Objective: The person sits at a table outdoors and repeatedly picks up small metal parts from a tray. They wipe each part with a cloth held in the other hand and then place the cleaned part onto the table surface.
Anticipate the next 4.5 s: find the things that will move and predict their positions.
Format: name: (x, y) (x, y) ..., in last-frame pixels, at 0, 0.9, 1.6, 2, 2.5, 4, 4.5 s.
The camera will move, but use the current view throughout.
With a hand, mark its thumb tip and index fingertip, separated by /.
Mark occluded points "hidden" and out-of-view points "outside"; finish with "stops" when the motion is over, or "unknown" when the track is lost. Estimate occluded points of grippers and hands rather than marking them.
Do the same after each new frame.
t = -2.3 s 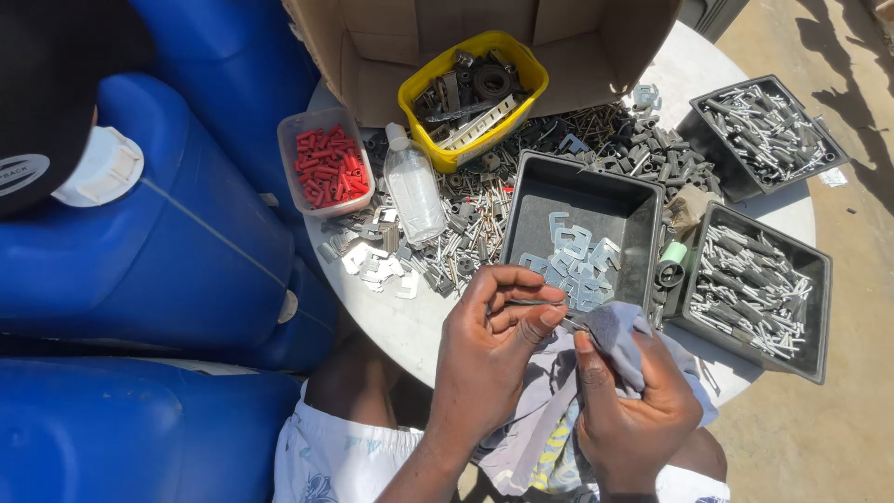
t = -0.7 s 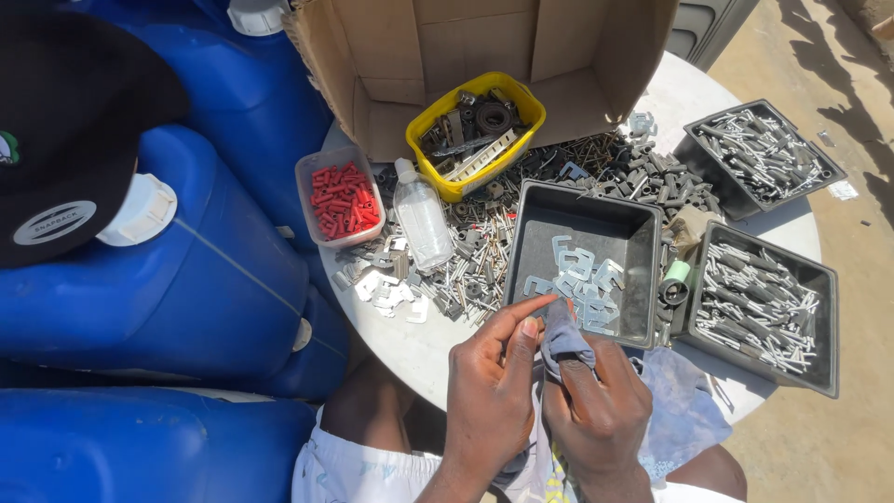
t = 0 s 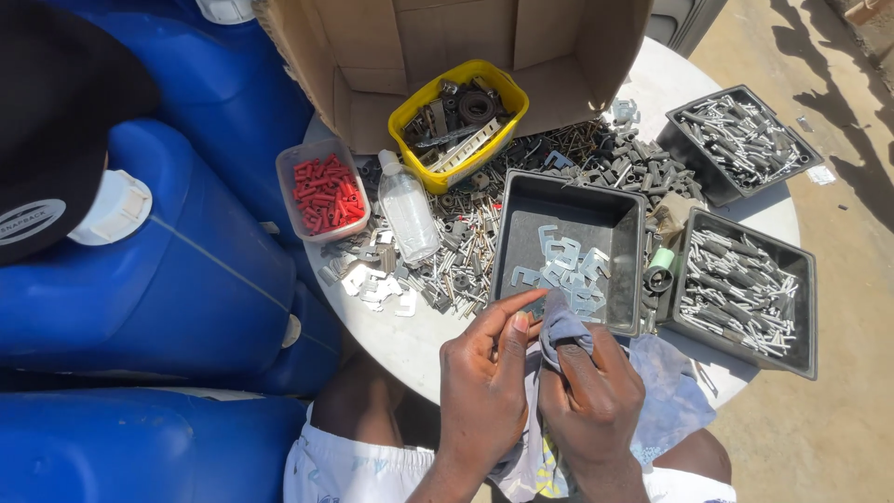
lavender-blue cloth: (564, 335) (554, 362) (535, 353) (532, 365) (601, 367) (594, 371) (600, 374)
flat notched metal bracket: (538, 307) (520, 302) (539, 300) (521, 298) (546, 289) hidden hidden
left hand: (523, 313)/(546, 293) (499, 306)/(525, 289) (502, 306)/(541, 285) (500, 297)/(520, 285) (529, 285)/(540, 275) (399, 282)/(386, 264) (388, 276)/(374, 262)
right hand: (573, 360)/(554, 357) (554, 354)/(548, 378) (548, 364)/(529, 367) (540, 373)/(536, 387) (600, 346)/(601, 360) (638, 352)/(644, 384) (649, 364)/(643, 386)

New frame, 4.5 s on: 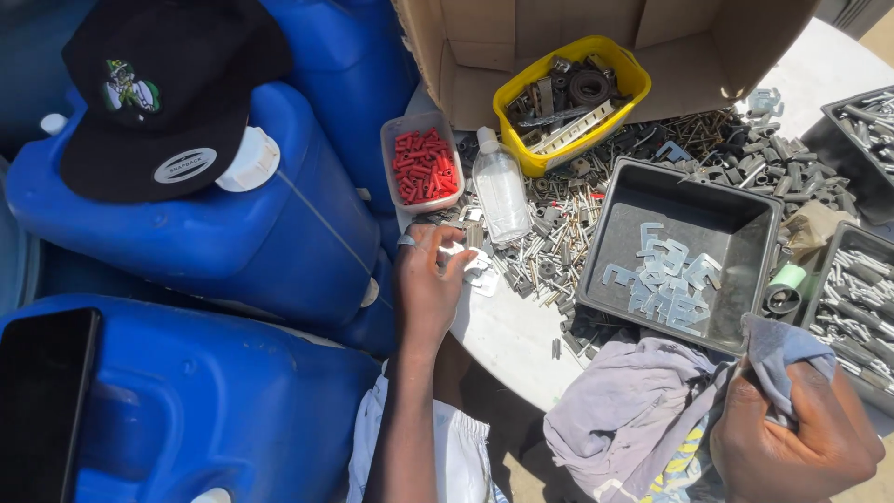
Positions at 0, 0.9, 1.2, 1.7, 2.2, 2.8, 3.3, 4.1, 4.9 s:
lavender-blue cloth: (698, 391) (690, 387) (680, 384) (640, 351) (631, 351) (662, 344) (657, 345) (631, 345) (652, 358)
flat notched metal bracket: hidden (476, 260) (516, 253) (654, 303) (643, 298) (643, 309) (638, 305) (646, 289) (669, 317)
left hand: (472, 256)/(461, 240) (490, 252)/(491, 256) (507, 248)/(507, 252) (629, 307)/(656, 288) (618, 300)/(644, 285) (620, 314)/(646, 295) (615, 313)/(638, 290) (614, 312)/(643, 276) (635, 326)/(668, 306)
right hand: (762, 390)/(751, 413) (745, 386)/(761, 427) (723, 377)/(725, 387) (645, 368)/(628, 355) (637, 360)/(629, 381) (670, 354)/(649, 321) (660, 348)/(642, 350) (640, 352)/(625, 369) (662, 381)/(648, 369)

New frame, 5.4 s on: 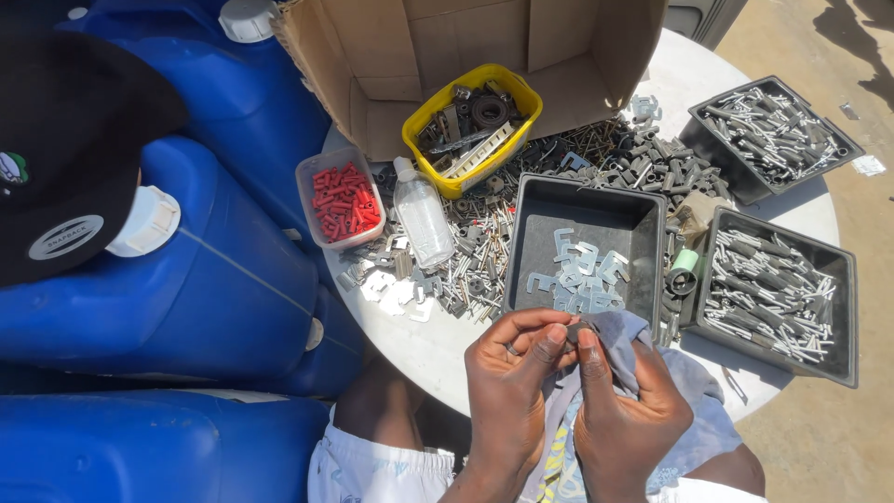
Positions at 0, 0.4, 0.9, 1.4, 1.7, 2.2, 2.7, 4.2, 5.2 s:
lavender-blue cloth: (612, 349) (559, 354) (562, 347) (561, 355) (564, 346) (566, 338) (546, 353) (522, 371) (557, 349)
flat notched metal bracket: (578, 333) (560, 306) (541, 314) (542, 312) (536, 313) (533, 309) (538, 308) (513, 308) (531, 320)
left hand: (563, 329)/(565, 319) (542, 324)/(545, 291) (536, 328)/(540, 301) (530, 329)/(534, 303) (524, 326)/(526, 300) (522, 319)/(524, 294) (519, 322)/(525, 292) (492, 309)/(504, 295) (511, 338)/(503, 333)
right hand: (588, 335)/(591, 333) (564, 361)/(546, 340) (565, 354)/(557, 367) (565, 359)/(545, 353) (572, 358)/(564, 375) (568, 342)/(556, 358) (555, 358)/(531, 338) (527, 375)/(525, 385) (568, 358)/(550, 366)

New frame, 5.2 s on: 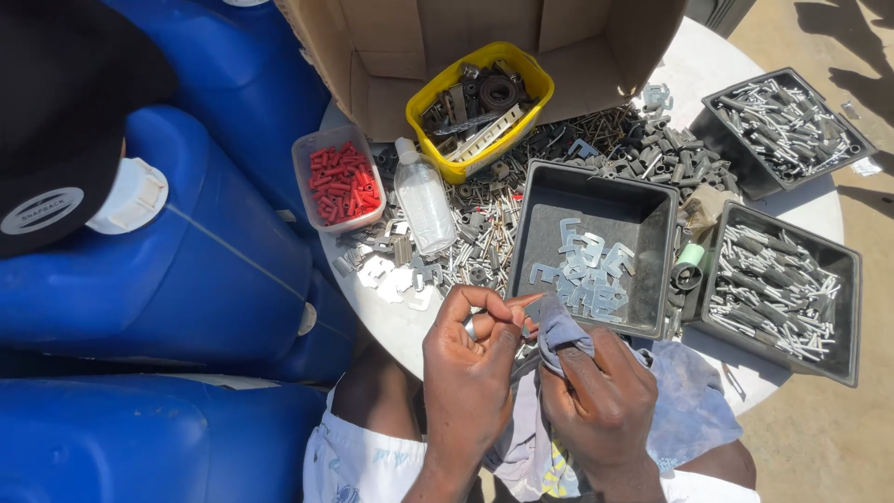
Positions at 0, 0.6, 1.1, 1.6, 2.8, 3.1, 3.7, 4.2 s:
lavender-blue cloth: (562, 338) (571, 350) (602, 372) (592, 368) (567, 354) (574, 351) (552, 360) (556, 351)
flat notched metal bracket: (536, 307) (554, 309) (566, 252) hidden hidden hidden hidden hidden
flat notched metal bracket: hidden hidden hidden hidden (570, 298) (565, 310) (546, 302) (553, 306)
left hand: (515, 326)/(508, 321) (529, 312)/(514, 317) (566, 250)/(557, 247) (419, 277)/(412, 256) (553, 317)/(577, 287) (541, 328)/(569, 290) (527, 319)/(557, 288) (532, 326)/(561, 295)
right hand: (572, 347)/(554, 356) (572, 362)/(568, 373) (630, 373)/(635, 379) (622, 364)/(632, 377) (574, 357)/(571, 383) (572, 356)/(550, 344) (566, 370)/(544, 369) (565, 364)/(545, 357)

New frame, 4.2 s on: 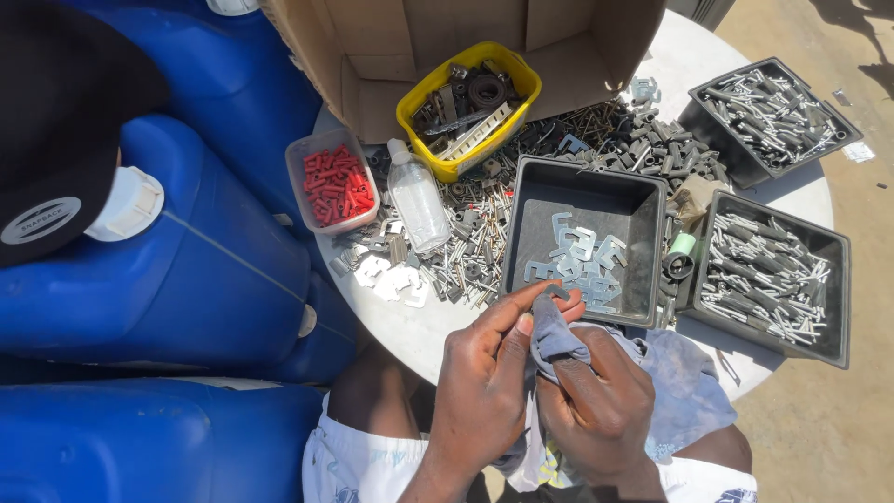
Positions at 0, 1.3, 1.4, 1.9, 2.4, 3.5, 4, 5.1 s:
lavender-blue cloth: (556, 341) (569, 331) (567, 334) (563, 329) (542, 351) (632, 351) (575, 338) (572, 340)
flat notched metal bracket: (552, 295) (560, 294) (556, 297) (559, 280) (544, 290) (583, 322) (572, 300) (567, 298)
left hand: (531, 315)/(560, 285) (544, 318)/(573, 290) (541, 319)/(567, 290) (538, 336)/(558, 272) (517, 309)/(549, 268) (571, 320)/(584, 300) (549, 313)/(575, 287) (536, 317)/(563, 288)
right hand: (565, 354)/(545, 347) (564, 336)/(559, 346) (572, 342)/(558, 328) (571, 349)/(549, 328) (551, 360)/(539, 379) (612, 334)/(611, 350) (570, 338)/(567, 359) (583, 356)/(561, 351)

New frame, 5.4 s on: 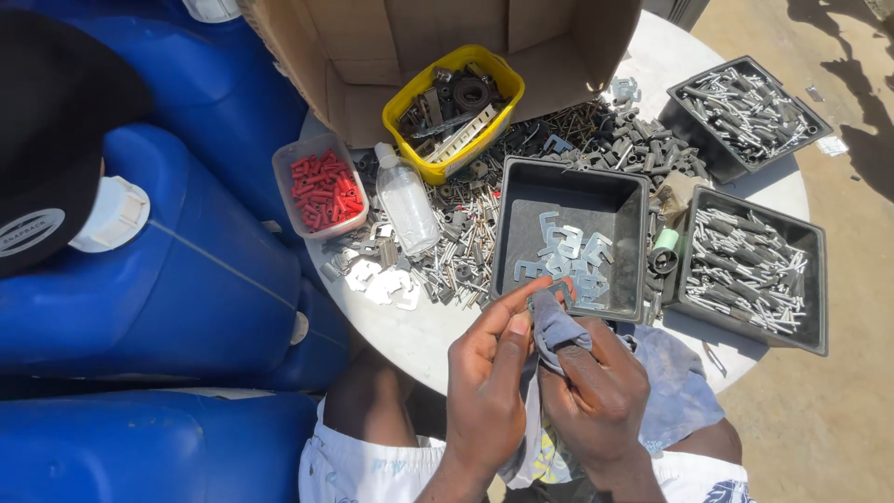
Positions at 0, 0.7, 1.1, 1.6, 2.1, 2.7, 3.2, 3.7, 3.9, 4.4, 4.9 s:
lavender-blue cloth: (557, 333) (541, 355) (554, 367) (569, 334) (565, 341) (567, 334) (533, 354) (592, 352) (612, 360) (607, 364) (601, 362)
flat notched metal bracket: (555, 291) (544, 298) (537, 302) (546, 301) (537, 303) (546, 304) (527, 300) (537, 284) (571, 254) hidden hidden
left hand: (528, 318)/(556, 283) (511, 314)/(547, 281) (519, 303)/(540, 286) (534, 311)/(550, 287) (521, 308)/(543, 289) (531, 312)/(554, 287) (510, 299)/(526, 288) (520, 282)/(524, 268) (553, 258)/(576, 227) (407, 273)/(399, 250) (408, 264)/(398, 266)
right hand: (560, 352)/(549, 354) (555, 368)/(541, 373) (546, 366)/(545, 372) (575, 344)/(558, 351) (576, 350)/(554, 350) (571, 344)/(560, 356) (543, 359)/(528, 367) (594, 366)/(610, 350) (651, 357)/(646, 383) (643, 362)/(628, 364) (636, 362)/(626, 355)

